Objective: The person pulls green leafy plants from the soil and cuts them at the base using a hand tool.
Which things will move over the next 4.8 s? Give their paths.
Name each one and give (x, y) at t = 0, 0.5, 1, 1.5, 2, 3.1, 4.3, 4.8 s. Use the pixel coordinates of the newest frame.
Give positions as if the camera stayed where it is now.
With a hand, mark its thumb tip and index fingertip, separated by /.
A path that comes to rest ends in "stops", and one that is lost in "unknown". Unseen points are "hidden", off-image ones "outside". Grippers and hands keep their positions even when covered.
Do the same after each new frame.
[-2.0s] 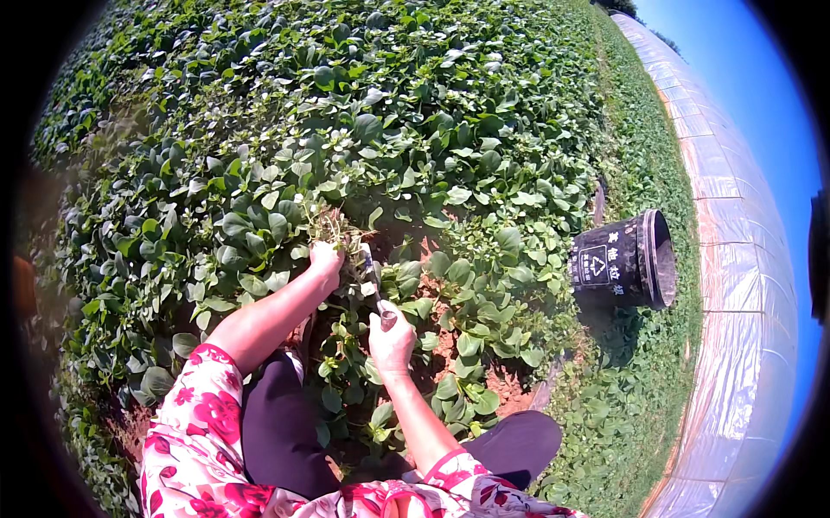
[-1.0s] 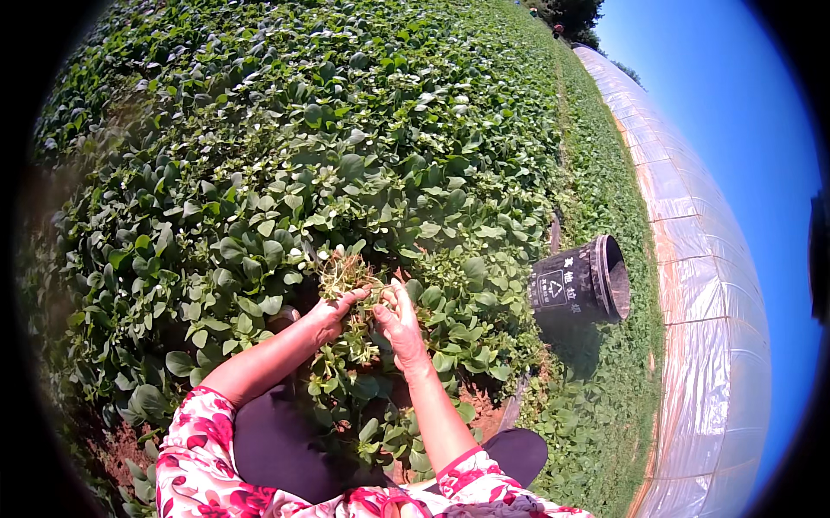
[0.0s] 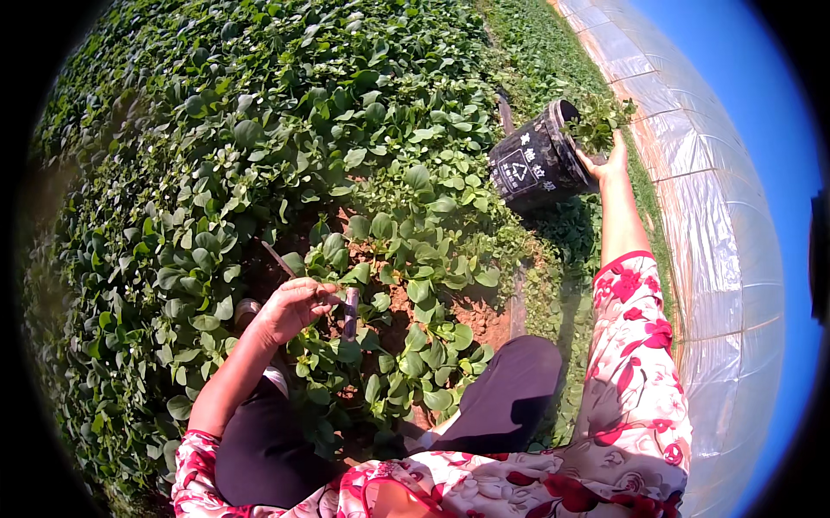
narrow metal weeding knife: (309, 280) (306, 276) (327, 275) (320, 270) (292, 243) (278, 254) (265, 275) (268, 248)
small weed sprig: hidden (333, 276) (347, 275) (614, 131) hidden hidden hidden hidden
left hand: (310, 287)/(321, 288) (313, 281)/(320, 258) (329, 270)/(340, 255) (314, 261)/(322, 244) (279, 248)/(289, 244) (225, 270)/(221, 268) (229, 260)/(227, 262) (232, 236)/(233, 238)
right hand: (617, 127)/(603, 133) (340, 297)/(343, 267) (353, 286)/(354, 276) (608, 137)/(611, 119) (323, 280)/(314, 283) (291, 259)/(293, 254) (270, 278)/(272, 277) (275, 254)/(276, 253)

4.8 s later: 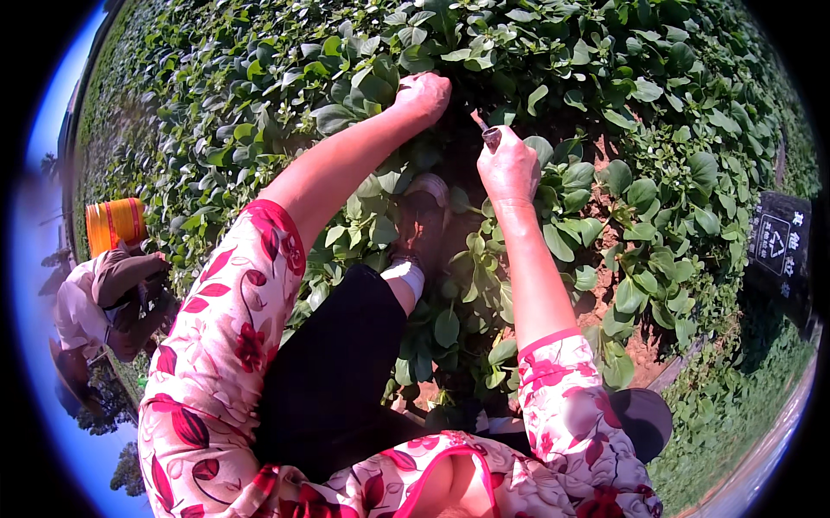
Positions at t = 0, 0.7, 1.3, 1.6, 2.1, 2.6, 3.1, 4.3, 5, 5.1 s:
narrow metal weeding knife: (485, 128) (473, 116) (460, 147) (451, 123) (453, 141) (461, 148) (440, 124) (476, 87) stops
bunch of leafy weeds with roots: hidden hidden hidden (395, 87) (399, 74) (383, 109) (403, 100) (426, 64) (422, 55) (428, 50)
left hand: (443, 93)/(443, 95) (430, 70)/(427, 74) (420, 79)/(417, 73) (409, 111)/(401, 107) (417, 88)/(413, 85) (405, 122)/(402, 116) (404, 112)/(400, 110) (421, 73)/(423, 60) (426, 65)/(421, 70) (433, 63)/(425, 70)
right hand: (492, 140)/(493, 138) (476, 125)/(475, 117) (465, 160)/(464, 152) (457, 134)/(457, 126) (454, 145)/(454, 137) (469, 160)/(468, 148) (444, 127)/(439, 119) (480, 94)/(479, 86) (479, 98)/(481, 93) (479, 100)/(480, 95)

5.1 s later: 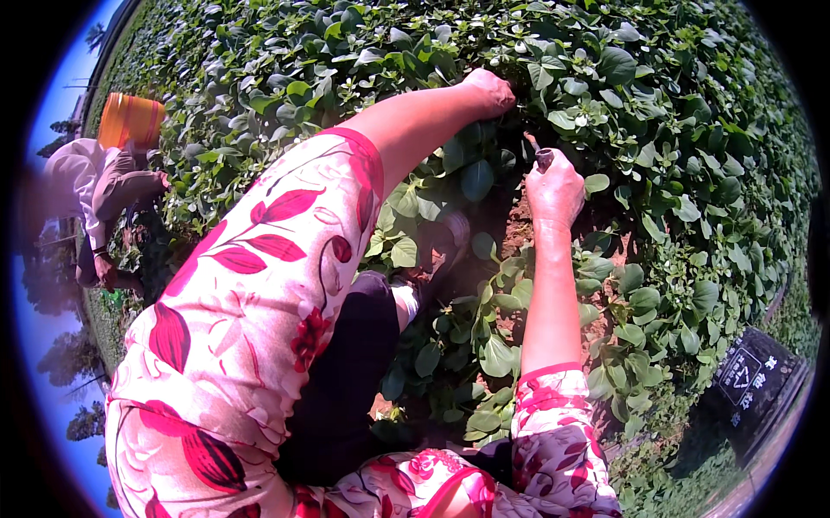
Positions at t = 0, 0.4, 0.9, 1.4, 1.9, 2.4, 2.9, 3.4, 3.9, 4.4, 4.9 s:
narrow metal weeding knife: (538, 150) (513, 149) (519, 154) (534, 143) (506, 145) (499, 176) (493, 181) (497, 152) (543, 198) (411, 194) (467, 193)
bunch of leafy weeds with roots: (508, 88) (502, 84) (491, 77) (450, 53) (457, 74) (454, 22) (451, 58) (468, 90) (383, 56) (350, 112) (391, 105)
left hand: (508, 103)/(497, 106) (505, 100)/(501, 89) (483, 101)/(483, 97) (445, 55)/(442, 51) (452, 91)/(447, 83) (449, 31)/(448, 13) (443, 71)/(439, 40) (466, 103)/(463, 97) (401, 28)/(403, 10) (340, 118)/(335, 105) (376, 114)/(380, 103)
right hand: (540, 161)/(542, 157) (509, 161)/(515, 153) (514, 157)/(516, 151) (537, 166)/(545, 154) (506, 155)/(509, 149) (501, 183)/(500, 164) (505, 226)/(503, 197) (501, 159)/(497, 150) (550, 239)/(561, 217) (444, 230)/(435, 210) (477, 222)/(483, 205)

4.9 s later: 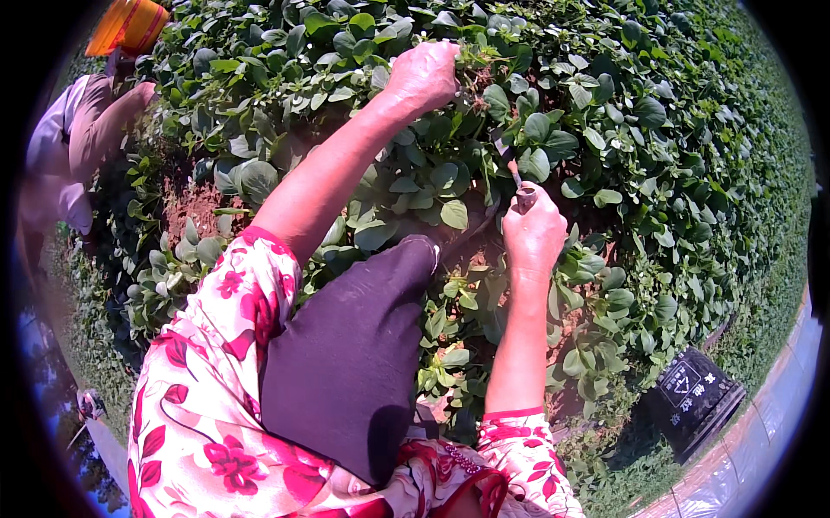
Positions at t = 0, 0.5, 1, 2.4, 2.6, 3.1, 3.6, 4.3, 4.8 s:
narrow metal weeding knife: (515, 172) (554, 141) (517, 162) (523, 171) (520, 169) (495, 159) (485, 153) (495, 144) (501, 131)
bunch of leafy weeds with roots: (464, 70) (482, 184) (477, 176) (461, 135) (457, 135) (443, 129) (464, 116) (444, 123) (459, 95)
left hand: (448, 73)/(451, 64) (481, 169)/(483, 163) (469, 170)/(469, 166) (453, 142)/(454, 133) (457, 137)/(452, 133) (450, 131)/(467, 112) (468, 120)/(471, 114) (448, 122)/(449, 117) (466, 102)/(465, 99)
right hand: (520, 200)/(526, 187) (560, 185)/(571, 167) (531, 183)/(530, 169) (520, 180)/(524, 171) (516, 170)/(518, 167) (500, 181)/(508, 170) (484, 159)/(488, 148) (501, 169)/(502, 157) (498, 135)/(501, 131)

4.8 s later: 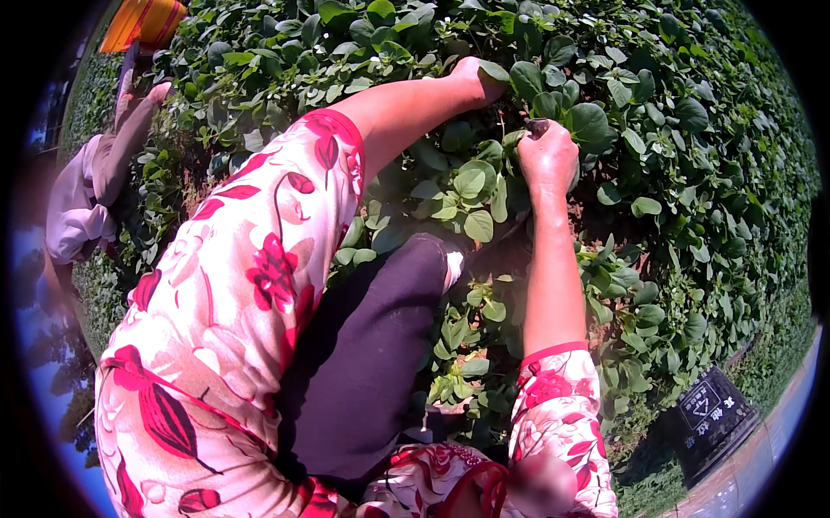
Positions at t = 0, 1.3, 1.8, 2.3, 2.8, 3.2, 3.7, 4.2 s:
narrow metal weeding knife: (536, 128) (497, 156) (491, 198) (488, 177) (503, 173) (521, 166) (515, 162) (507, 155)
bunch of leafy weeds with roots: (490, 88) (485, 105) (444, 50) (474, 115) (465, 103) (450, 85) (457, 89) (459, 93)
left hand: (499, 96)/(497, 92) (473, 115)/(473, 108) (461, 55)/(466, 48) (468, 121)/(463, 117) (464, 116)/(462, 108) (461, 106)/(471, 95) (466, 107)/(476, 93) (467, 107)/(477, 99)
right hand: (532, 132)/(535, 128) (497, 168)/(500, 164) (491, 228)/(492, 199) (489, 193)/(493, 179) (503, 185)/(503, 170) (525, 193)/(528, 181) (522, 189)/(523, 177) (512, 174)/(511, 163)

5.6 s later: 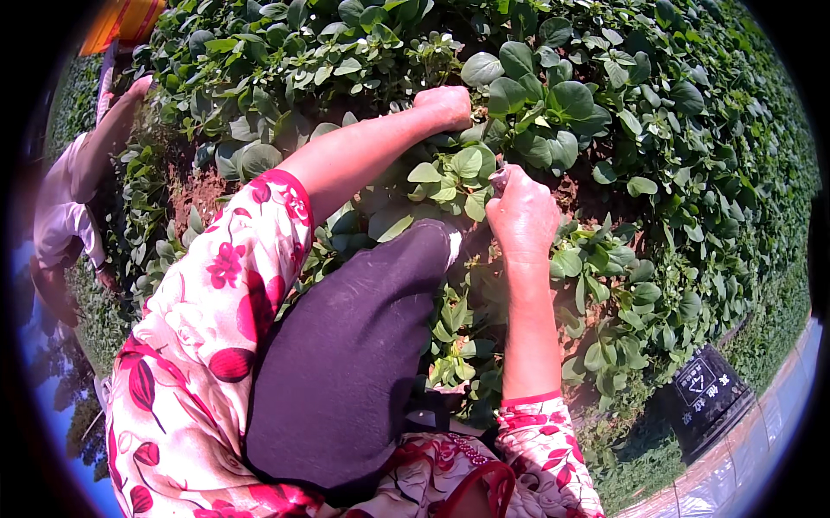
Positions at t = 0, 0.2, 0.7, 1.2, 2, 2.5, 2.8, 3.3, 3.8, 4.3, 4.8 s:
narrow metal weeding knife: (499, 174) (500, 163) (486, 190) (477, 169) (478, 161) (488, 169) (478, 182) (457, 170) (463, 170) (468, 209) (467, 174)
bunch of leafy weeds with roots: (467, 111) (460, 94) (436, 60) (446, 114) (448, 103) (358, 22) (430, 91) (426, 115) (411, 101) (340, 80) (419, 143)
left hand: (461, 127)/(453, 116) (455, 108)/(447, 99) (438, 77)/(431, 68) (436, 125)/(434, 118) (432, 126)/(423, 118) (380, 26)/(384, 8) (399, 92)/(396, 82) (402, 141)/(399, 135) (400, 120)/(392, 113) (356, 85)/(361, 68) (406, 158)/(399, 147)
right hand: (505, 192)/(503, 180) (500, 174)/(502, 167) (490, 214)/(481, 198) (482, 187)/(483, 179) (485, 176)/(483, 164) (493, 187)/(485, 168) (487, 197)/(480, 184) (470, 179)/(466, 167) (467, 180)/(467, 172) (486, 239)/(479, 222) (492, 194)/(490, 183)

